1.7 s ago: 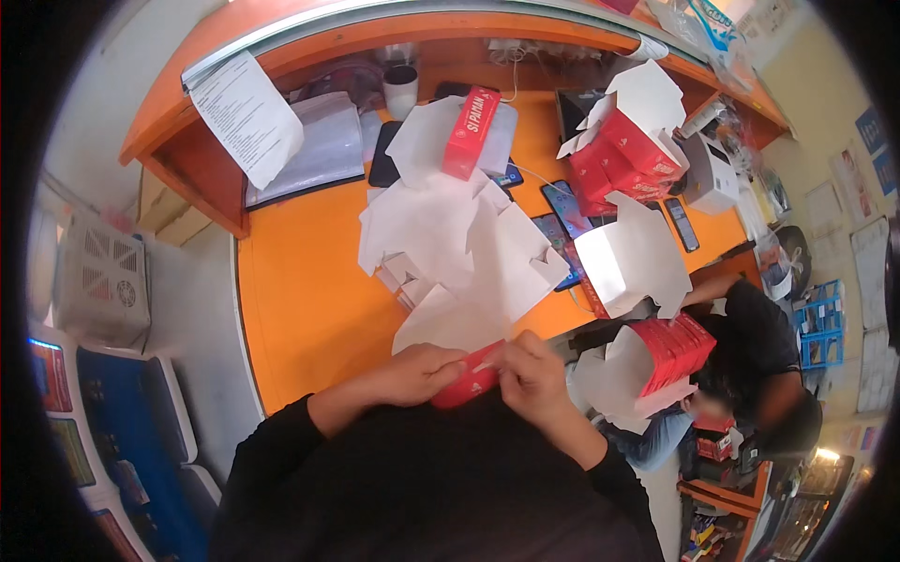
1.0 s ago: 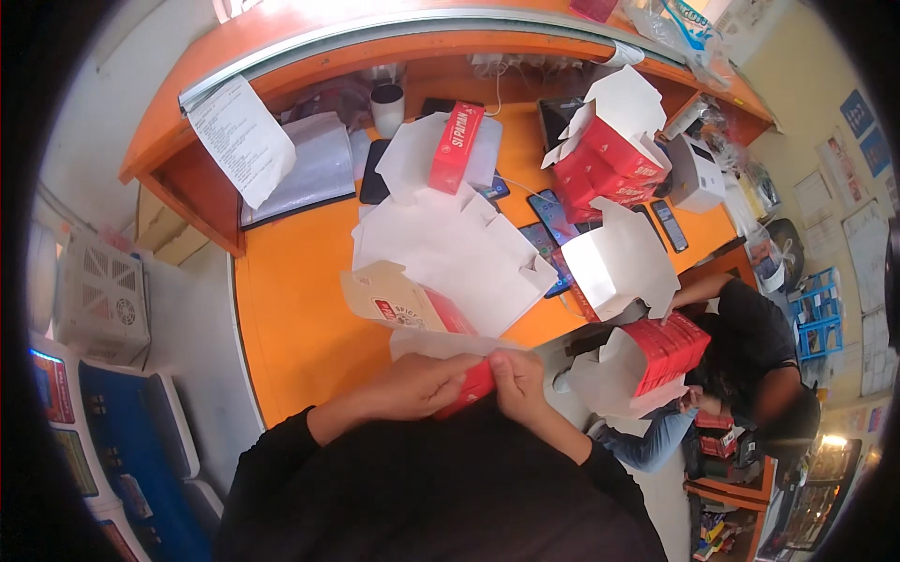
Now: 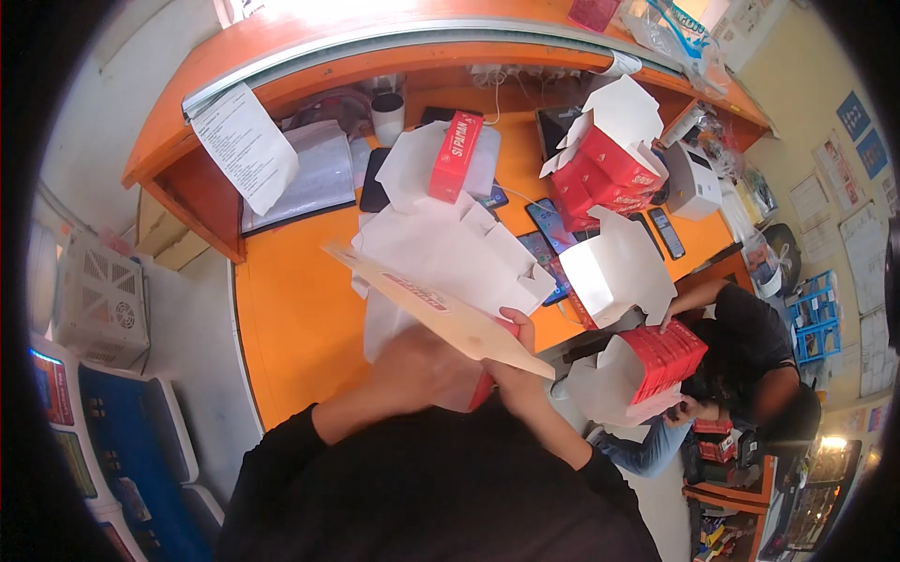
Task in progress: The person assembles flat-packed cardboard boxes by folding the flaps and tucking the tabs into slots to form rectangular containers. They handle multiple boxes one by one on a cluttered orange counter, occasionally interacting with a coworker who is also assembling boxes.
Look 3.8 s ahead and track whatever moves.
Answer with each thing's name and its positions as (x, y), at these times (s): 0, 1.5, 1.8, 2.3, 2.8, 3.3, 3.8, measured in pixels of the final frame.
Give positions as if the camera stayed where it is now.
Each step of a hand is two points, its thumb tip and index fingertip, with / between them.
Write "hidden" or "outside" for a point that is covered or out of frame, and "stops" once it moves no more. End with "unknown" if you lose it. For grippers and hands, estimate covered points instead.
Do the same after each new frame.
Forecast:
red and white cardboard box: (439, 344) (466, 369) (469, 357) (469, 332) (541, 298) (581, 230) (564, 222)
red and white cardboard box: (457, 253) (457, 253) (457, 253) (457, 253) (457, 253) (470, 276) (458, 279)
stack of flat white box blanks: (456, 259) (456, 259) (456, 259) (456, 259) (456, 259) (457, 282) (436, 290)
left hand: (456, 359)/(458, 338) (405, 336)/(411, 320) (410, 333)/(419, 307) (420, 400)/(405, 282) (457, 381)/(436, 263) (430, 349)/(436, 342) (428, 357)/(432, 355)
right hand: (476, 353)/(504, 310) (524, 370)/(525, 334) (533, 356)/(526, 319) (556, 353)/(541, 317) (550, 371)/(612, 302) (580, 283)/(627, 256) (470, 360)/(470, 344)

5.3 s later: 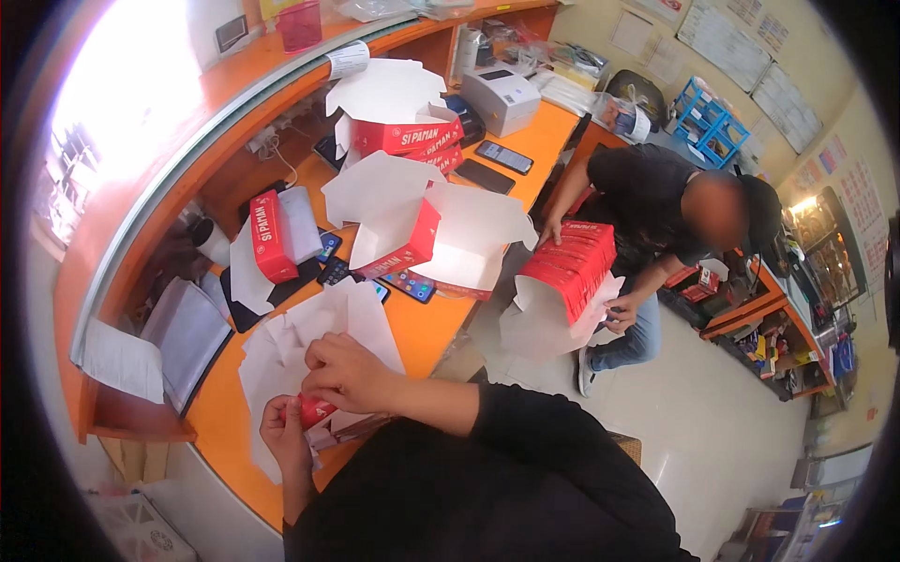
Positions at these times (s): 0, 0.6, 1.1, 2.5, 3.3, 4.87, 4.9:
red and white cardboard box: (321, 372) (228, 386) (169, 448) (236, 449) (218, 445) (251, 455) (256, 454)
left hand: (292, 399)/(294, 402) (292, 421)/(294, 403) (299, 400)/(311, 382) (369, 445)/(380, 438) (256, 401)/(241, 379) (328, 419)/(328, 418) (331, 418)/(334, 418)
right hand: (317, 395)/(315, 391) (367, 307)/(349, 288) (353, 424)/(322, 393) (384, 430)/(372, 436) (384, 400)/(369, 336) (394, 408)/(386, 367) (396, 401)/(387, 362)

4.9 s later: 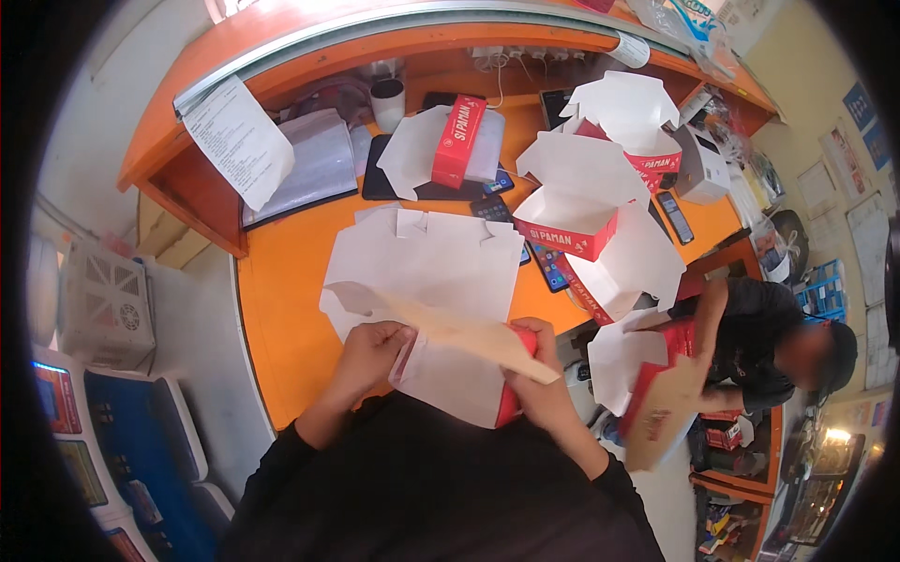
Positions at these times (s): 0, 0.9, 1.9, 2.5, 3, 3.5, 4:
red and white cardboard box: (453, 365) (445, 315) (492, 200) (492, 215) stops
red and white cardboard box: (422, 270) hidden (377, 313) (375, 310) (382, 307) (397, 329) (367, 321)
left hand: (414, 334)/(412, 334) (400, 386)/(378, 279) (407, 375)/(407, 373) (411, 348)/(412, 346) (383, 325)/(395, 330) (404, 371)/(409, 372) (340, 311)/(381, 283)
right hand: (501, 363)/(517, 325) (484, 391)/(528, 293) (457, 312)/(466, 280) (450, 352)/(438, 337) (449, 310)/(453, 305) (456, 286)/(465, 254) (444, 375)/(434, 381)

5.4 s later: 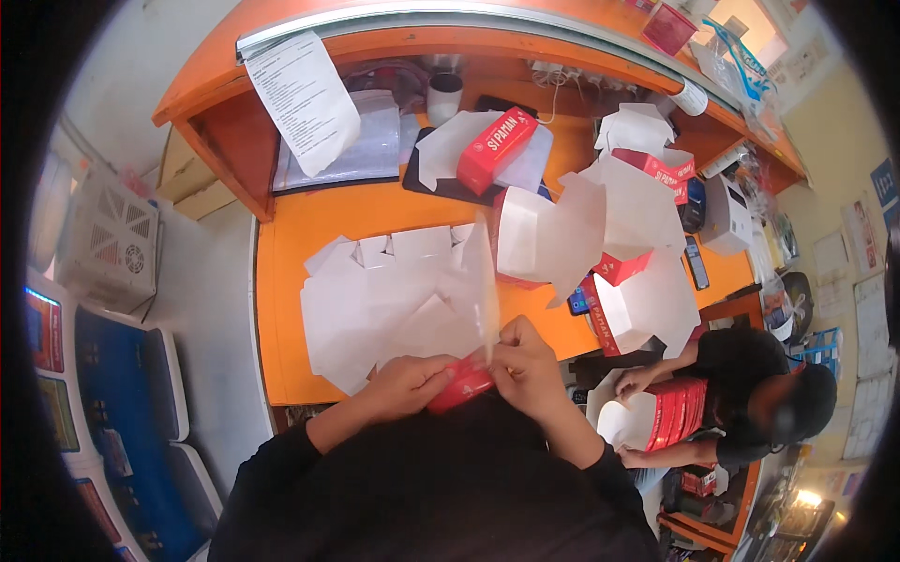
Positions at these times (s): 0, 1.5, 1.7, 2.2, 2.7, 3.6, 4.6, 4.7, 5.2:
red and white cardboard box: (447, 337) (471, 368) (475, 341) (451, 298) (334, 183) (313, 210) stops
red and white cardboard box: (380, 298) (380, 298) (380, 298) (398, 303) (406, 305) stops
left hand: (451, 375)/(460, 369) (416, 345)/(411, 324) (414, 412)/(402, 285) (393, 366)/(366, 260) (337, 219)/(292, 194) (401, 257)/(400, 245) (436, 314)/(435, 289) (452, 364)/(456, 353) (426, 358)/(417, 358)
right hand: (484, 365)/(486, 358) (524, 365)/(539, 330) (545, 344)/(529, 317) (467, 375)/(520, 291) (448, 369)/(442, 347) (446, 371)/(445, 361) (457, 365)/(452, 363) (455, 361)/(451, 357) (444, 354)/(448, 354)

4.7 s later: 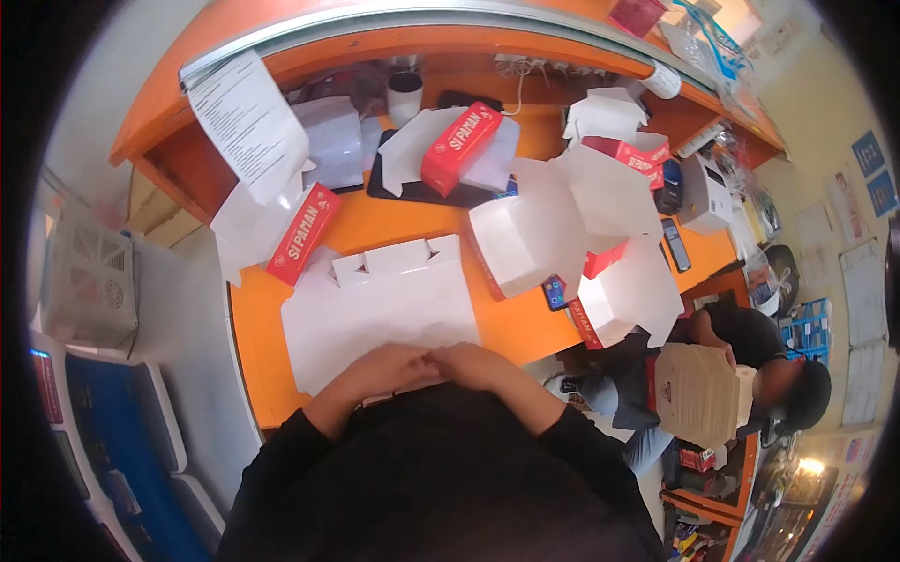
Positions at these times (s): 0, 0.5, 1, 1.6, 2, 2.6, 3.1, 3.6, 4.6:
red and white cardboard box: (382, 312) (380, 313) (381, 311) (375, 316) (396, 299) (369, 326) (396, 313) (389, 287) (464, 341)
left hand: (432, 373)/(436, 360) (407, 367)/(398, 367) (404, 364)/(401, 368) (400, 351)/(399, 354) (388, 336)/(393, 338) (386, 357)/(397, 358) (417, 364)/(430, 333) (435, 311)/(447, 305) (441, 387)/(449, 380)
right hand: (436, 368)/(432, 364) (424, 361)/(429, 361) (427, 360)/(425, 358) (440, 373)/(435, 329) (433, 336)/(441, 329) (408, 369)/(393, 362) (512, 258)/(497, 231) (463, 365)/(474, 335) (487, 358)/(483, 345)

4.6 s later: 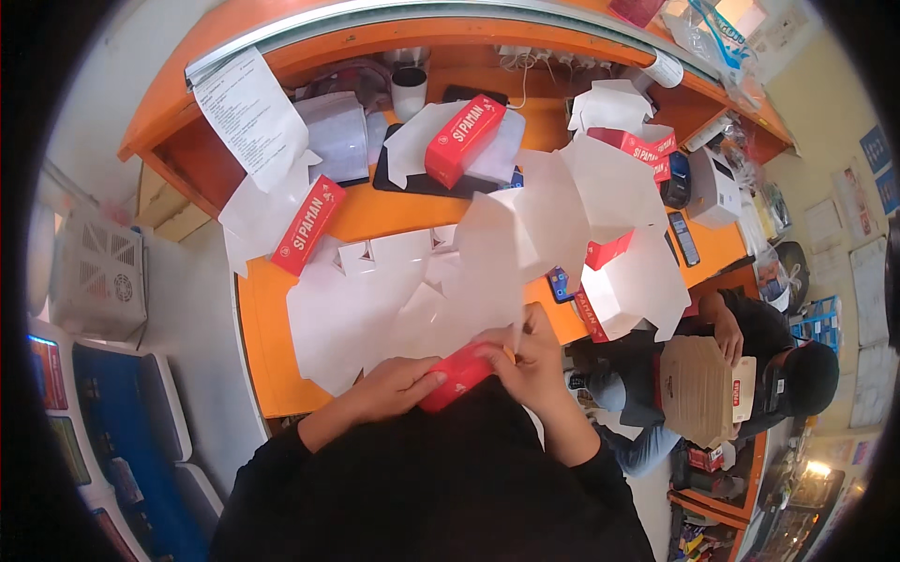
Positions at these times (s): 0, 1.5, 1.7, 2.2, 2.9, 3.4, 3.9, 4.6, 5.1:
red and white cardboard box: (464, 330) (452, 372) (445, 370) (466, 344) (476, 315) (503, 301) (454, 216) (441, 180) (436, 184)
left hand: (441, 377)/(450, 370) (393, 346)/(397, 340) (406, 341)/(399, 342) (417, 327)/(422, 321) (421, 406)/(404, 280) (409, 378)/(387, 277) (405, 272)/(361, 217) (395, 233)/(358, 201) (415, 375)/(423, 337)
right hand: (486, 347)/(482, 334) (472, 393)/(517, 332) (474, 390)/(510, 334) (518, 355)/(533, 320) (574, 340)/(539, 300) (498, 371)/(536, 287) (597, 320)/(643, 282) (754, 302)/(771, 309) (463, 351)/(461, 338)

